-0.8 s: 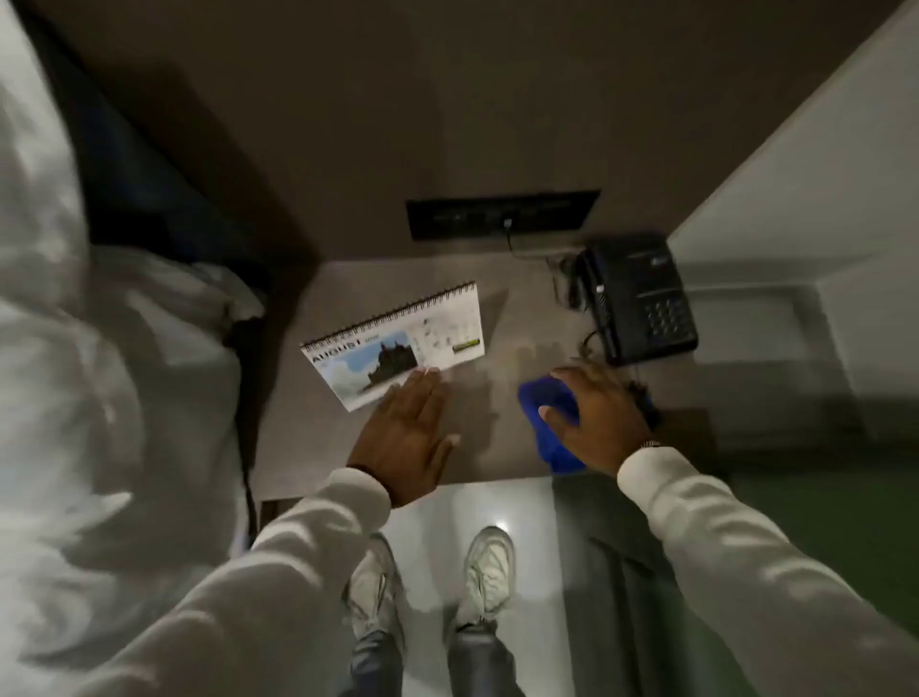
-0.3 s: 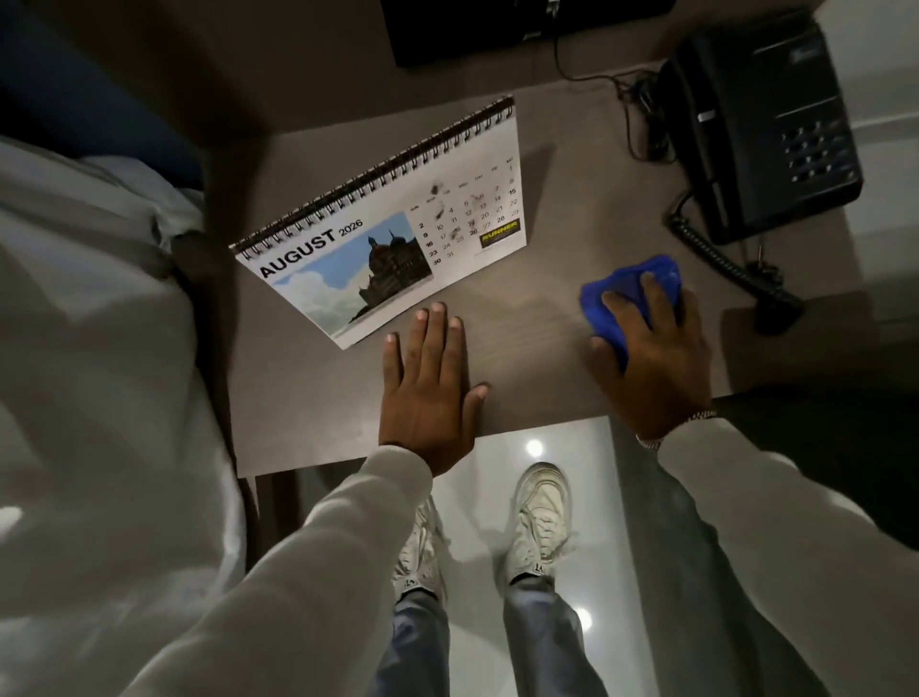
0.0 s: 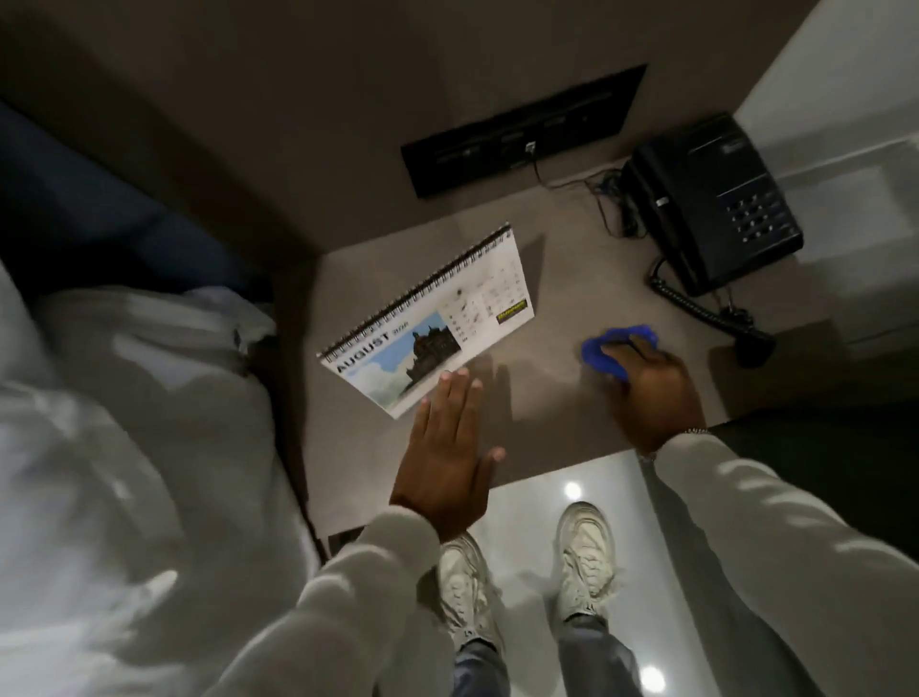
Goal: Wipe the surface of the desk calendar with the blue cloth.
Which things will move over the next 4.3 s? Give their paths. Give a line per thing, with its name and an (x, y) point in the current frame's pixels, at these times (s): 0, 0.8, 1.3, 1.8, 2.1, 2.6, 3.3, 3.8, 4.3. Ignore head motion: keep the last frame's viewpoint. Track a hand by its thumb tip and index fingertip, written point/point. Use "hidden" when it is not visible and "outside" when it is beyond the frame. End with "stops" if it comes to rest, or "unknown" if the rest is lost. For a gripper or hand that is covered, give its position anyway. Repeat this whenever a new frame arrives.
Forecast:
blue cloth: (620, 354) (480, 344) (458, 335) (461, 331) (487, 312) (492, 316) (449, 336) (463, 321) (448, 354)
spiral-bound desk calendar: (435, 325) (445, 321) (446, 311) (445, 315) (445, 314) (444, 317) (444, 310) stops
left hand: (499, 444)/(476, 382) (439, 348)/(448, 257) (441, 351)/(456, 260) (442, 355)/(458, 263) (441, 359)/(461, 263) (441, 360)/(459, 266) (436, 366)/(452, 266) (434, 365)/(454, 268) (438, 367)/(448, 272)
right hand: (611, 378)/(605, 353) (469, 352)/(500, 320) (423, 348)/(465, 320) (421, 352)/(456, 322) (458, 319)/(501, 297) (474, 323)/(503, 297) (419, 353)/(447, 323) (435, 333)/(469, 307) (426, 362)/(451, 329)

